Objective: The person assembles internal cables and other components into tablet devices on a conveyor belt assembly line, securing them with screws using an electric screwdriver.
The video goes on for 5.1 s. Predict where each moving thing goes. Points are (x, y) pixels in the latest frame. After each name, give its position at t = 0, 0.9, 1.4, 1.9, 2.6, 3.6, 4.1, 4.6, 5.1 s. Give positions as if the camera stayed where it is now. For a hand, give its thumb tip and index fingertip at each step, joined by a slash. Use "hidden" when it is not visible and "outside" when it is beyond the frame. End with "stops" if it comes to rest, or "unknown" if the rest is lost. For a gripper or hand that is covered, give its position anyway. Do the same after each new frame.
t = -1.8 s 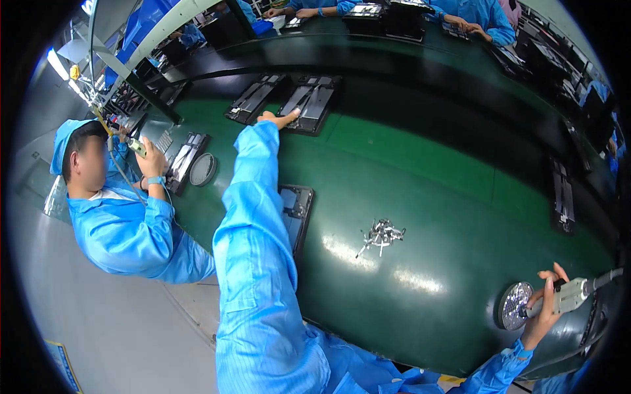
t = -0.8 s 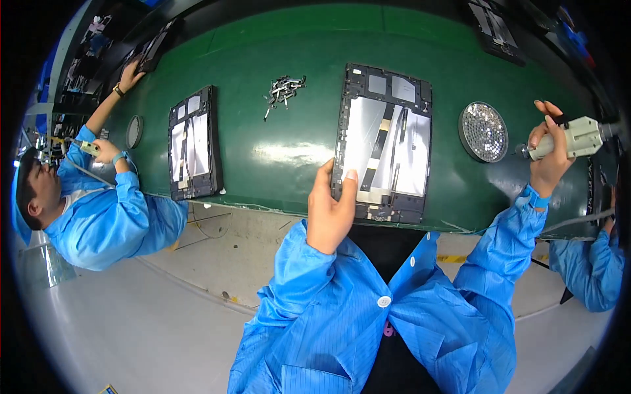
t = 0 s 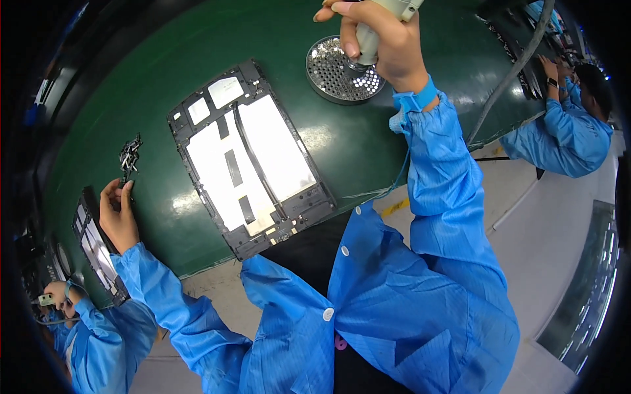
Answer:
electric screwdriver: (383, 22) (355, 48) (355, 55) (354, 53) outside (195, 125) (205, 141) (197, 148) (204, 136)
open black tablet chassis: (249, 161) (249, 161) (249, 161) (249, 161) (249, 161) (298, 211) (302, 208) (312, 203) (320, 206)
small black flex cable: (126, 178) (138, 135) (149, 106) (148, 108) (177, 107) hidden hidden hidden hidden
left hand: (124, 186)/(117, 181) (142, 119)/(136, 105) (142, 122)/(140, 111) (143, 120)/(140, 110) (168, 113)/(172, 108) (227, 148)/(230, 133) (226, 147)/(230, 133) stops
right hand: (342, 5)/(330, 2) (337, 4)/(320, 18) (338, 7)/(320, 21) (339, 10)/(323, 23) outside (142, 108)/(160, 119) (148, 105)/(168, 123) (138, 124)/(154, 124) (142, 125)/(160, 132)

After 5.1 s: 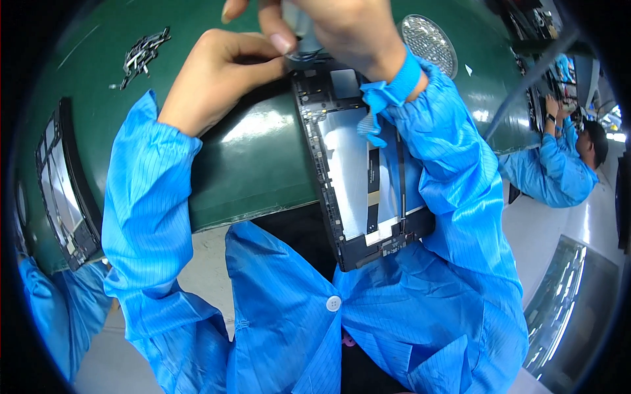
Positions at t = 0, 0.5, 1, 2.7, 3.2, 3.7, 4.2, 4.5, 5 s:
electric screwdriver: (304, 30) outside outside (525, 29) (485, 21) (458, 35) (451, 38) (452, 33) (493, 19)
open black tablet chassis: (363, 169) (318, 184) (90, 23) stops
open black tablet chassis: hidden hidden hidden outside (257, 29) (301, 101) (303, 103) (311, 119) (320, 143)
left hand: (279, 68)/(279, 60) (259, 74)/(244, 74) (282, 154)/(251, 159) outside (185, 16)/(168, 15) (226, 113)/(199, 94) (232, 122)/(199, 103) (248, 150)/(214, 124) (157, 122)/(151, 114)
right hand: outside/(237, 4) outside/(218, 18) outside (495, 17)/(491, 4) outside (456, 1)/outside (450, 3)/(436, 4) outside outside

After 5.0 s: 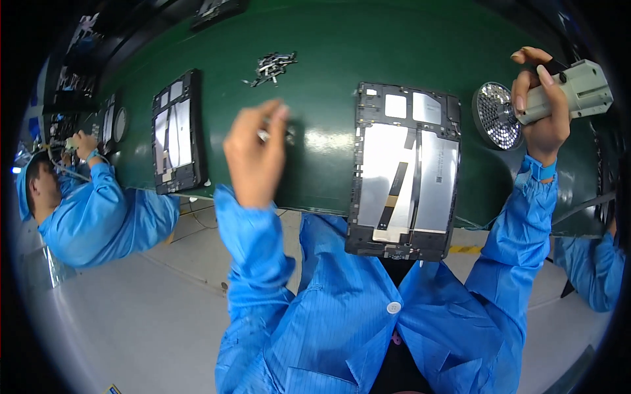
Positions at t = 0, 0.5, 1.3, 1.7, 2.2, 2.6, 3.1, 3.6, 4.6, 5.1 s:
electric screwdriver: (562, 95) (556, 68) (525, 57) (523, 61) (438, 67) (409, 83) (404, 93) (389, 100) (390, 51) (536, 86)
open black tablet chassis: (405, 171) (405, 171) (405, 171) (405, 171) (421, 204) (420, 202) (422, 202) (422, 205) (414, 210) (398, 126)
small black flex cable: (251, 83) (242, 85) (369, 78) (373, 79) (401, 111) hidden hidden hidden hidden hidden
left hand: (282, 116)/(278, 107) (227, 86)/(227, 82) (359, 81)/(359, 74) (362, 79)/(362, 76) (385, 108)/(388, 104) (386, 108)/(393, 103) (382, 104)/(387, 98) (378, 105)/(382, 104) (351, 123)/(353, 110) (383, 208)/(378, 160)
right hand: (546, 72)/(521, 47) (521, 51)/(499, 32) (489, 38)/(464, 23) (486, 41)/(460, 27) (417, 14)/(400, 18) (387, 30)/(375, 43) (388, 31)/(377, 38) (359, 41)/(353, 48) (339, 54)/(337, 54) (534, 54)/(527, 30)

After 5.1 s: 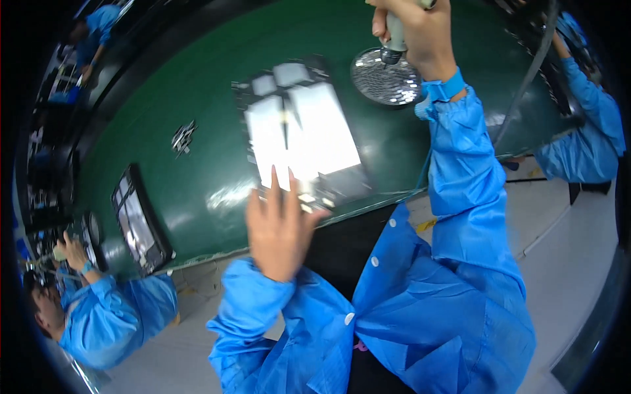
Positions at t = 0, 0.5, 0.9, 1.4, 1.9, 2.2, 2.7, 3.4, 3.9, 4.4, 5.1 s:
electric screwdriver: (399, 25) (439, 7) (416, 8) (438, 18) (403, 8) (407, 14) (369, 22) (263, 82) (263, 61) (228, 45) (242, 75)
open black tablet chassis: (299, 138) (244, 16) (230, 19) (230, 19) (230, 19) (230, 19) hidden hidden hidden hidden hidden
open black tablet chassis: (139, 221) (139, 221) (139, 221) (145, 225) (138, 223) (164, 194) (337, 180) (346, 180) (347, 173) (337, 189) (340, 181)
left hand: (323, 215)/(292, 175) (237, 43)/(227, 30) (245, 60)/(245, 46) (124, 241)/(116, 262) (126, 232)/(127, 236) (158, 237)/(168, 239) (304, 213)/(287, 229) (264, 126)/(271, 122) (263, 123)/(266, 118) (260, 129)/(265, 123) (262, 123)/(268, 118)
right hand: outside (405, 4)/(397, 5) (379, 5)/(371, 9) (416, 14)/(401, 15) (351, 21)/(351, 27) (373, 25)/(371, 33) (330, 11)/(308, 35) (295, 8)/(201, 55) (282, 3)/(209, 39) (211, 64)/(204, 68) (202, 82)/(211, 86)

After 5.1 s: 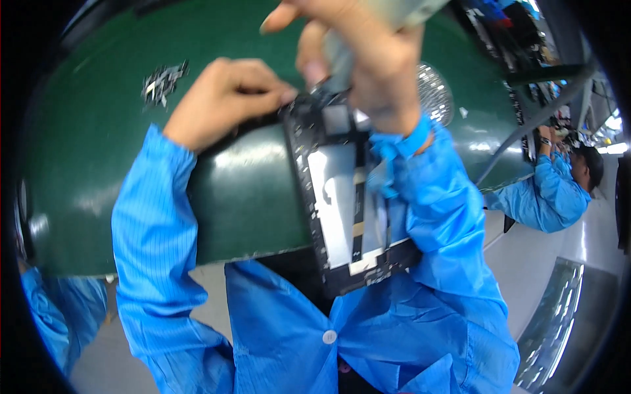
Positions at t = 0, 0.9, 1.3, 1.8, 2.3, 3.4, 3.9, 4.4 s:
electric screwdriver: (370, 25) (310, 84) (304, 85) (319, 77) (360, 46) (502, 49) (490, 49) (491, 61)
left hand: (283, 100)/(286, 96) (279, 92)/(279, 91) (275, 93)/(276, 93) (284, 95)/(284, 88) (278, 95)/(277, 89) (63, 268)/(58, 262) unknown
right hand: outside/(291, 9) outside/(276, 12) outside/(266, 14) outside/(277, 1) outside/(323, 24) (497, 27)/(481, 11) (477, 31)/(460, 29) (473, 38)/(460, 37)

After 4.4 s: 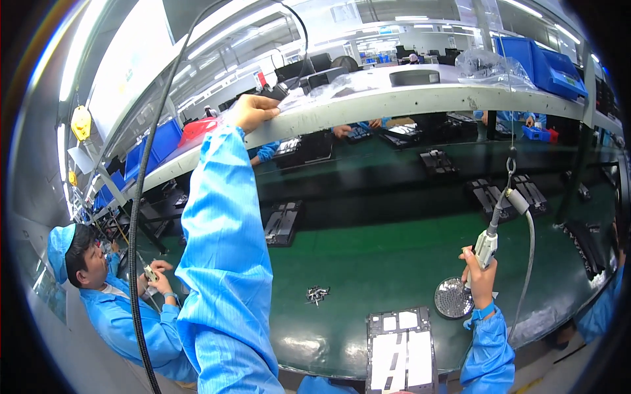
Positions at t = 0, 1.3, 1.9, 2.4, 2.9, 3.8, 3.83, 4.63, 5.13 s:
electric screwdriver: (483, 252) (448, 279) (441, 286) (442, 283) (421, 280) (382, 293) (382, 294) (381, 295) (377, 298)
open black tablet chassis: (401, 355) (398, 348) (398, 346) (399, 347) (401, 352) (416, 348) (415, 349) (419, 348) (419, 353)
left hand: (272, 115)/(274, 108) (363, 310)/(367, 307) (361, 310)/(365, 307) (360, 311)/(365, 306) (368, 311)/(371, 307) (381, 302)/(383, 300) (381, 302)/(383, 299) (380, 301)/(380, 301) (375, 302)/(371, 299)
right hand: (463, 249)/(461, 250) (444, 256)/(438, 257) (439, 257)/(433, 260) (434, 256)/(432, 255) (411, 258)/(402, 257) (371, 267)/(365, 274) (370, 267)/(365, 275) (363, 270)/(359, 271) (356, 277)/(356, 282)

